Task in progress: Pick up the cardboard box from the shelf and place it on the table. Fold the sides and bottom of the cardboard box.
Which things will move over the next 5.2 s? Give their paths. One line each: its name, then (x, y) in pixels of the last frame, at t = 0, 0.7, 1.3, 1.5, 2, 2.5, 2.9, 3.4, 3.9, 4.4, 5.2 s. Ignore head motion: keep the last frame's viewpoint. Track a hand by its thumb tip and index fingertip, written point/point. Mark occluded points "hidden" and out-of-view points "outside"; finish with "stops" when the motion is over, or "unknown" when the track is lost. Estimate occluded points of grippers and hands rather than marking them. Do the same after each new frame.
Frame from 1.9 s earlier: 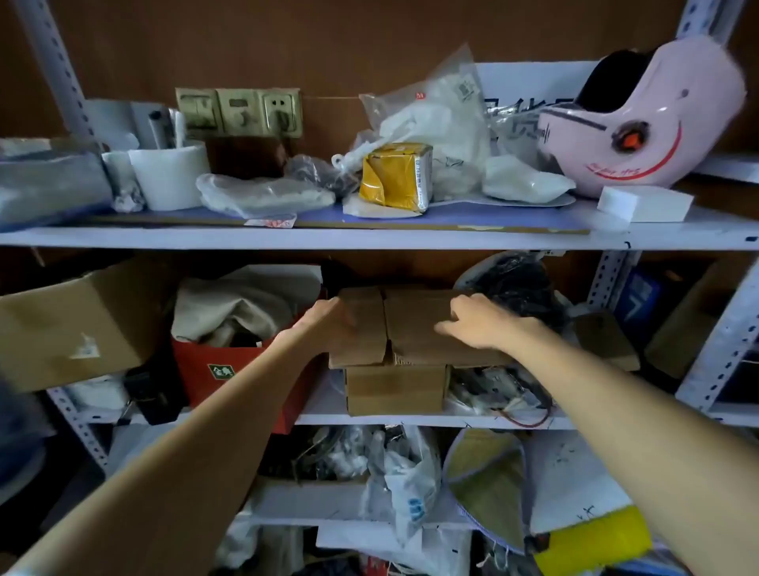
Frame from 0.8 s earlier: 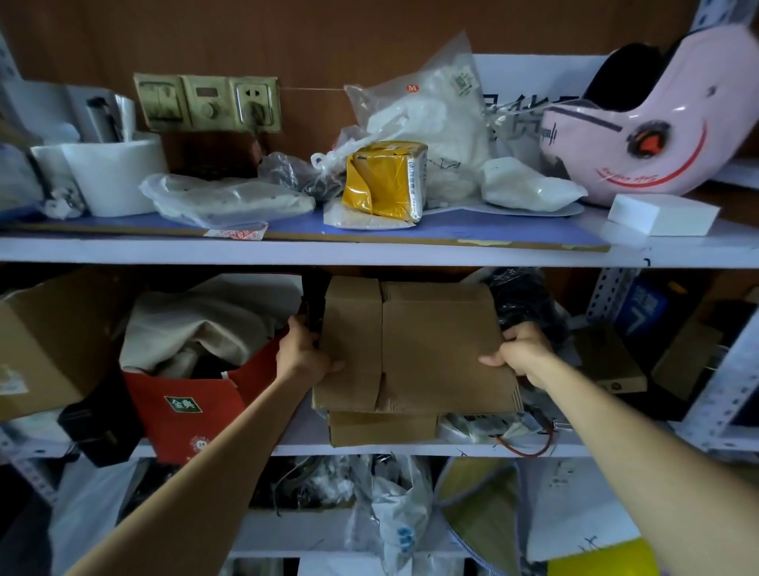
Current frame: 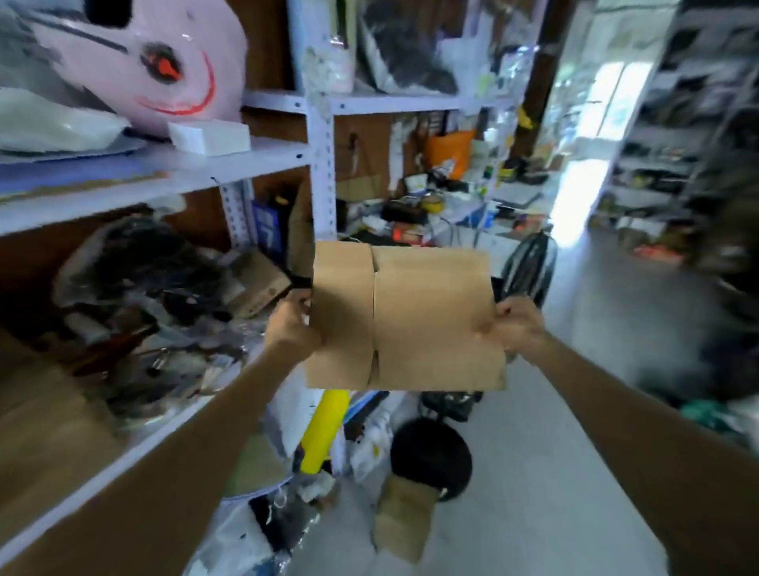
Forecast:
brown cardboard box: (403, 317) outside outside outside outside outside outside outside outside outside outside
left hand: (318, 339)/(312, 299) outside outside outside outside outside outside outside outside outside outside
right hand: (489, 319)/(501, 313) outside unknown

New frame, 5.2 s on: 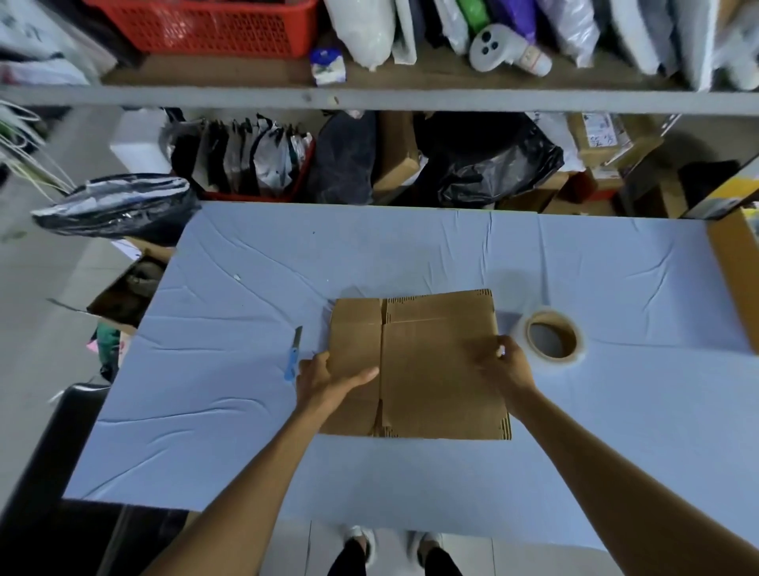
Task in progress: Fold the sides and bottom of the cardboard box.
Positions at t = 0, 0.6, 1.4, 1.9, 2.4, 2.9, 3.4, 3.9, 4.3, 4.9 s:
brown cardboard box: (415, 366) (419, 355) (414, 349) (410, 342) (401, 305) (411, 307) (406, 315) (412, 316) (418, 316) (421, 317)
left hand: (377, 367)/(333, 355) (381, 359)/(353, 358) (364, 358)/(354, 344) (371, 334)/(344, 287) (361, 309)/(330, 248) (363, 297)/(350, 282) (349, 299)/(345, 290) (355, 309)/(337, 251) (360, 303)/(363, 280) (368, 298)/(367, 286)
right hand: (483, 358)/(482, 348) (464, 331)/(461, 327) (450, 326)/(457, 309) (444, 340)/(458, 301) (454, 296)/(462, 250) (459, 314)/(470, 277) (467, 296)/(463, 293) (472, 318)/(468, 244) (477, 307)/(472, 280) (476, 302)/(480, 280)

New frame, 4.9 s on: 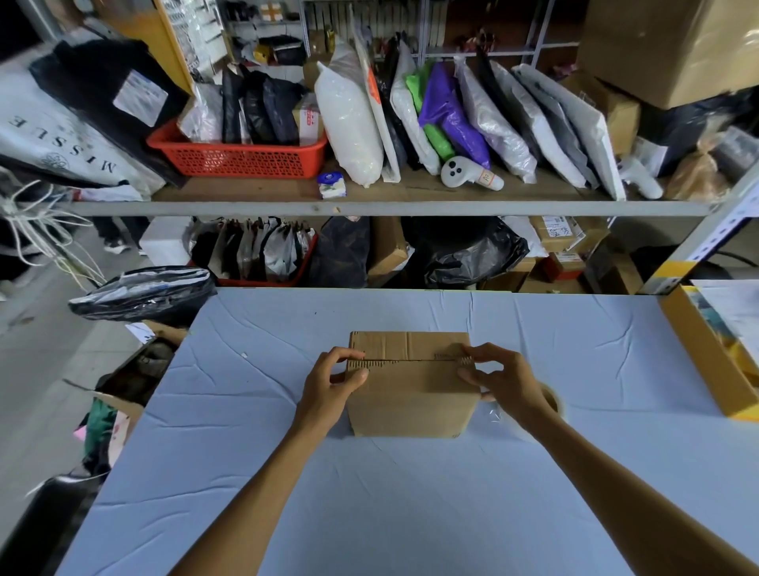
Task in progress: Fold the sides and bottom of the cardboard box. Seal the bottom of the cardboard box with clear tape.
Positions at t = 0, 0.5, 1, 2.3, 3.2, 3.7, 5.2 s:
roll of clear tape: (542, 409) (542, 409) (542, 409) (533, 404) (458, 280) (454, 278) (437, 296)
left hand: (365, 369)/(364, 358) (369, 366)/(363, 363) (369, 364)/(360, 353) (388, 364)/(370, 334) (423, 293)/(423, 286) (367, 287)/(386, 290) (364, 257)/(366, 255)
right hand: (459, 370)/(462, 351) (461, 366)/(463, 357) (464, 359)/(461, 344) (523, 428)/(525, 404) (479, 298)/(455, 258) (434, 278)/(452, 284) (448, 304)/(453, 292)

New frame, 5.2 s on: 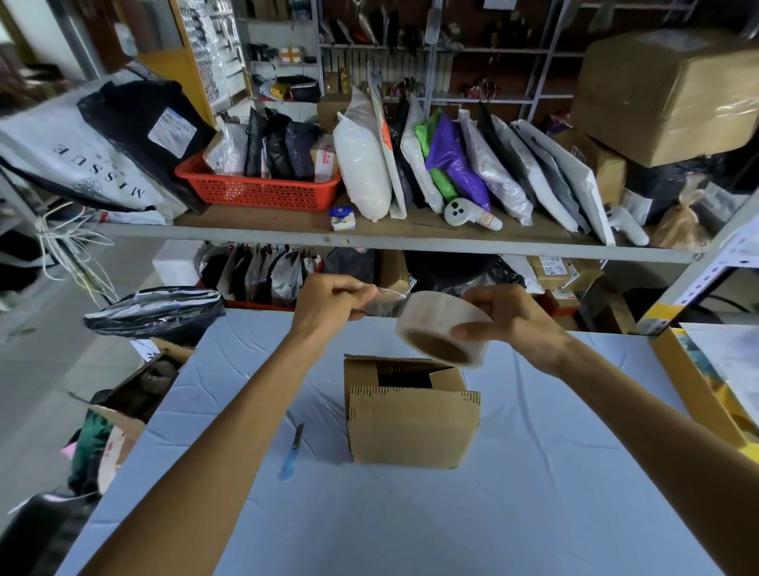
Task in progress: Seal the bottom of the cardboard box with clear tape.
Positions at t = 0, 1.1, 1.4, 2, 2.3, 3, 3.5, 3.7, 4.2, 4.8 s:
roll of clear tape: (442, 329) (502, 361) (534, 385) (515, 408) (511, 407) (515, 404) (510, 403) (504, 402) stops
left hand: (374, 289)/(376, 287) (347, 329)/(350, 325) (342, 359)/(344, 357) (363, 389)/(348, 387) (361, 384)/(347, 385) (358, 377)/(356, 376) (354, 382)/(350, 386) stops
right hand: (450, 336)/(455, 326) (491, 359)/(508, 356) (483, 369)/(526, 371) (465, 388)/(505, 378) (460, 386)/(486, 372) (463, 383)/(461, 342) (458, 390)/(454, 372) (455, 387)/(449, 371) (456, 388)/(459, 384) (451, 384)/(461, 381)

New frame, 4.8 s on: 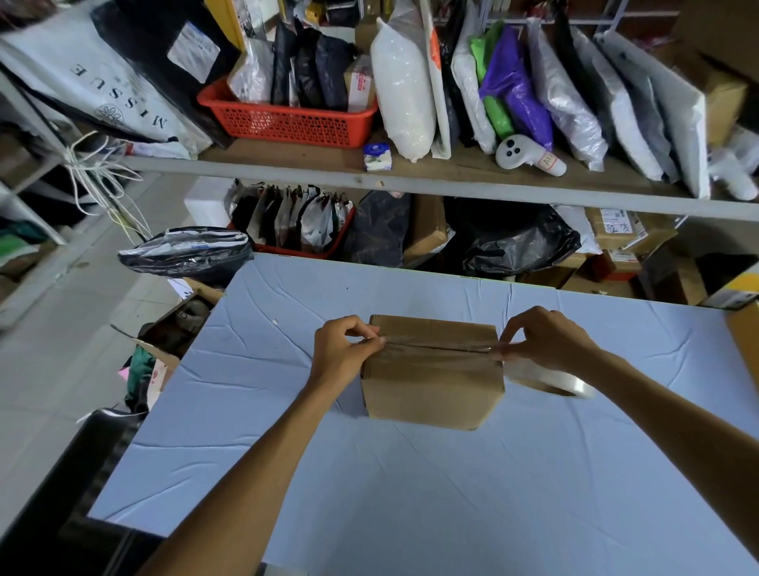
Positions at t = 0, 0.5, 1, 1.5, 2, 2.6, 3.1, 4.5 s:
roll of clear tape: (548, 375) (554, 376) (557, 379) (557, 379) (552, 378) (543, 372) (542, 377) (545, 396)
left hand: (381, 336)/(375, 338) (388, 342)/(383, 343) (382, 335)/(382, 335) (373, 342)/(380, 328) (395, 335)/(374, 347) (398, 329)/(374, 337) (430, 347)/(376, 335) (436, 373)/(479, 341)
right hand: (489, 349)/(500, 347) (492, 347)/(504, 349) (496, 350)/(506, 351) (496, 350)/(508, 352) (493, 351)/(506, 352) (493, 356)/(513, 353) (479, 351)/(513, 358) (520, 370)/(521, 362)

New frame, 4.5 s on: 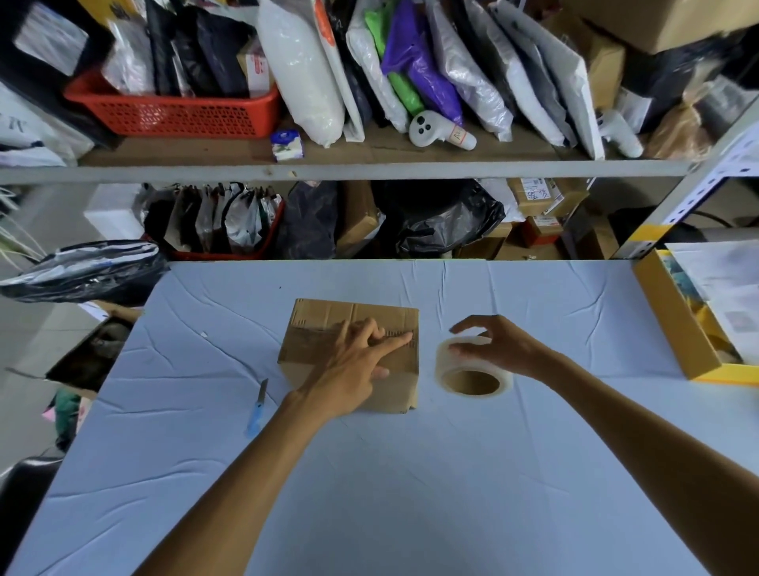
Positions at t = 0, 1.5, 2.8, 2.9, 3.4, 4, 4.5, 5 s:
roll of clear tape: (472, 369) (506, 393) (503, 388) (503, 393) (509, 404) (500, 406) (497, 408) (497, 413)
left hand: (368, 364)/(405, 325) (372, 364)/(407, 328) (372, 360)/(405, 328) (364, 361)/(405, 329) (360, 361)/(401, 331) (369, 364)/(405, 332) (280, 343)/(278, 322) (271, 415)/(262, 389)
right hand: (446, 348)/(449, 340) (465, 370)/(461, 369) (480, 355)/(477, 359) (479, 362)/(476, 367) (469, 375)/(471, 379) (464, 378)/(471, 384) (461, 381)/(467, 386) (461, 389)/(468, 393)

